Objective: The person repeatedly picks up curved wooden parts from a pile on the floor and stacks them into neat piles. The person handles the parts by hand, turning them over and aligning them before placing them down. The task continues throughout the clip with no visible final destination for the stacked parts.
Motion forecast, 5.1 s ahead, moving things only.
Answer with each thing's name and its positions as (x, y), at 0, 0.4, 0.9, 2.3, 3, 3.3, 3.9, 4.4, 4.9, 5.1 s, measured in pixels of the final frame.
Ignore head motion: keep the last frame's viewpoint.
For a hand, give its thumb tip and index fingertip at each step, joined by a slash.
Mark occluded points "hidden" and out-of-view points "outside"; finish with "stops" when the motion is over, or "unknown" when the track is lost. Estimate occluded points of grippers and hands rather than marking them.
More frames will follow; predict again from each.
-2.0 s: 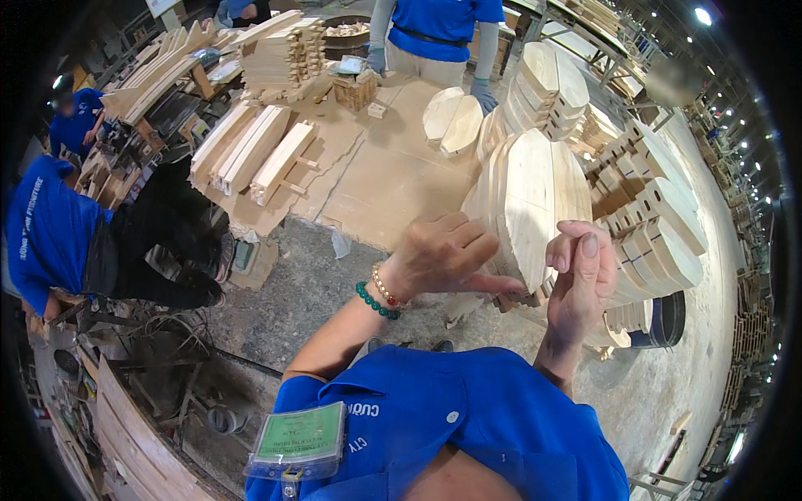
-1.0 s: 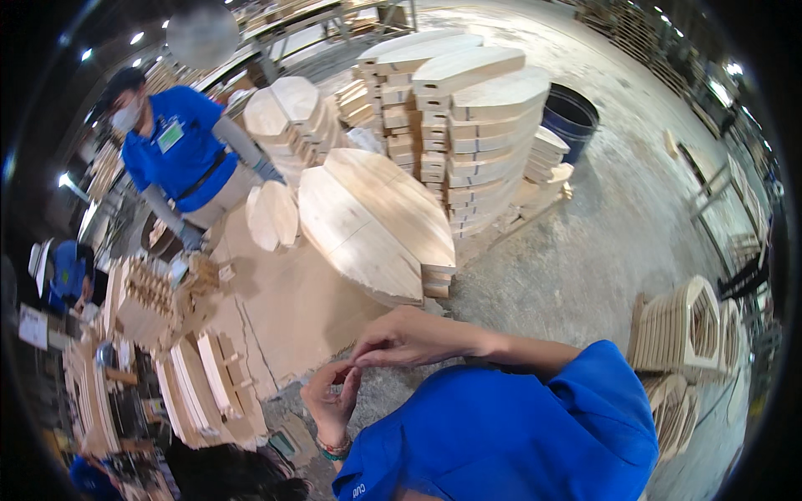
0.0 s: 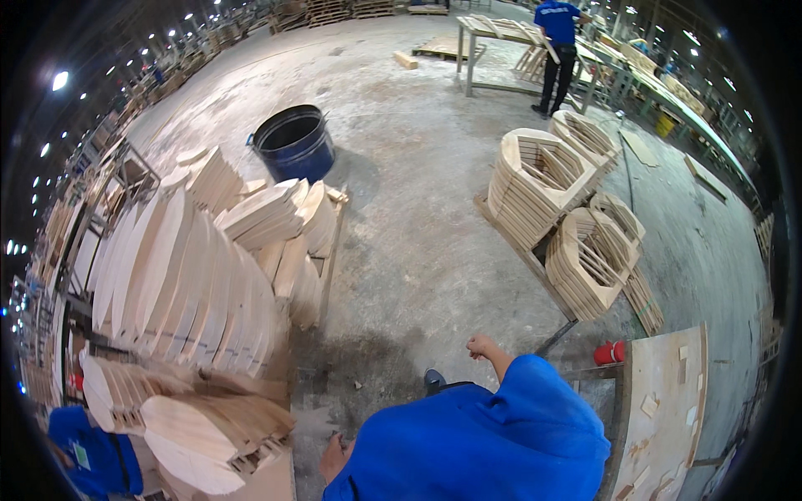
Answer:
left hand: (355, 443)/(337, 436) (366, 397)/(349, 385) (345, 358)/(335, 344) (409, 276)/(401, 264) (369, 207)/(361, 203) (358, 222)/(347, 224) (357, 203)/(349, 215) (285, 208)/(279, 227) (248, 214)/(242, 241) (245, 217)/(240, 240)
right hand: (465, 347)/(464, 350) (477, 342)/(474, 345) (497, 389)/(494, 390) (530, 347)/(526, 348) (493, 294)/(490, 298) (479, 236)/(479, 241) (416, 154)/(419, 159) (309, 193)/(313, 205) (266, 208)/(277, 224) (259, 219)/(263, 238)

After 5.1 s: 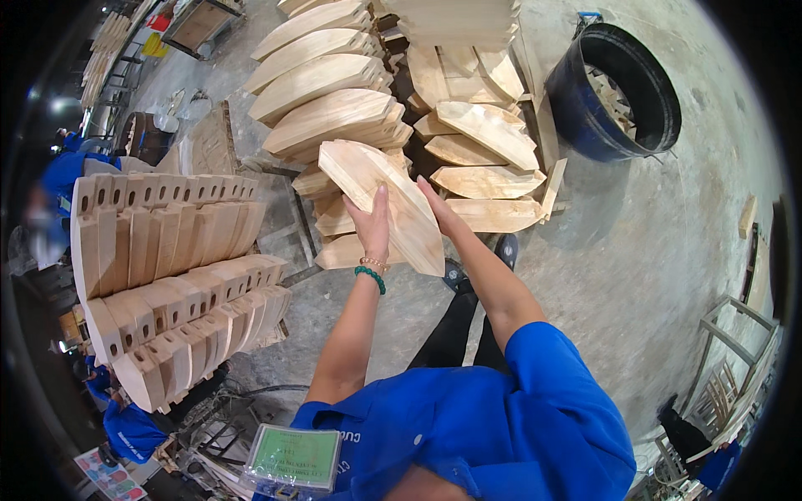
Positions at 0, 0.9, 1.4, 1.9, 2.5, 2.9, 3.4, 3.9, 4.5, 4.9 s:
stack of curved wooden parts: (385, 204) (360, 210) (402, 180) (361, 188) (363, 174) (353, 184) (358, 180) stops
single curved wooden part: (489, 133) (489, 133) (489, 133) (484, 128) (471, 74) (472, 95) (478, 152) (357, 202) (330, 183) (324, 176)
left hand: (381, 184)/(350, 185) (346, 185)/(319, 184) (354, 186)/(303, 179) (357, 188)/(311, 177) (364, 185)/(319, 168) (361, 192)/(316, 178) (370, 175)/(321, 170) (299, 189)/(295, 183) (360, 184)/(315, 171) (357, 189)/(313, 176)
right hand: (418, 174)/(400, 184) (385, 192)/(382, 196) (406, 201)/(418, 189) (490, 146)/(498, 119) (480, 82)/(465, 67) (482, 96)/(473, 77) (488, 142)/(473, 133) (373, 209)/(375, 186) (425, 171)/(421, 165) (432, 127)/(432, 137)

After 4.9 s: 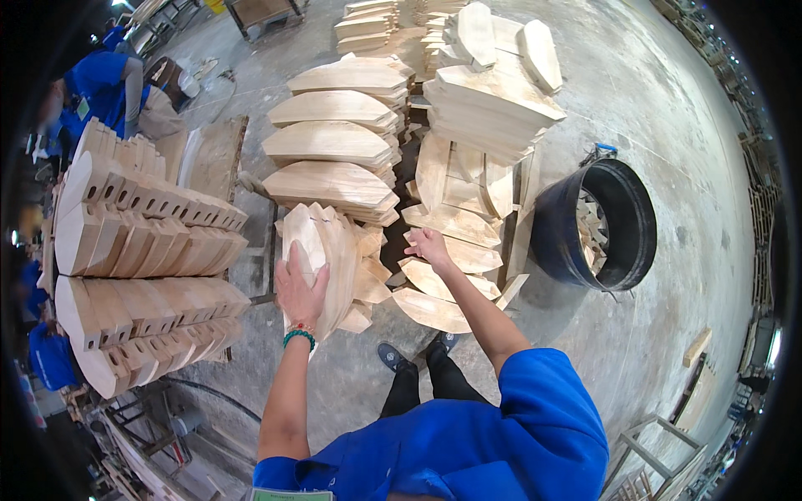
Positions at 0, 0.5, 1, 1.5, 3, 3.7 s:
small bunch of curved wooden parts: (326, 184) (326, 184) (320, 188) (377, 191) (452, 157) (451, 178)
right hand: (407, 228)/(404, 236) (375, 212)/(392, 187) (369, 208)/(374, 170) (395, 185)/(414, 172) (474, 178)/(484, 152) (475, 198)/(480, 168)

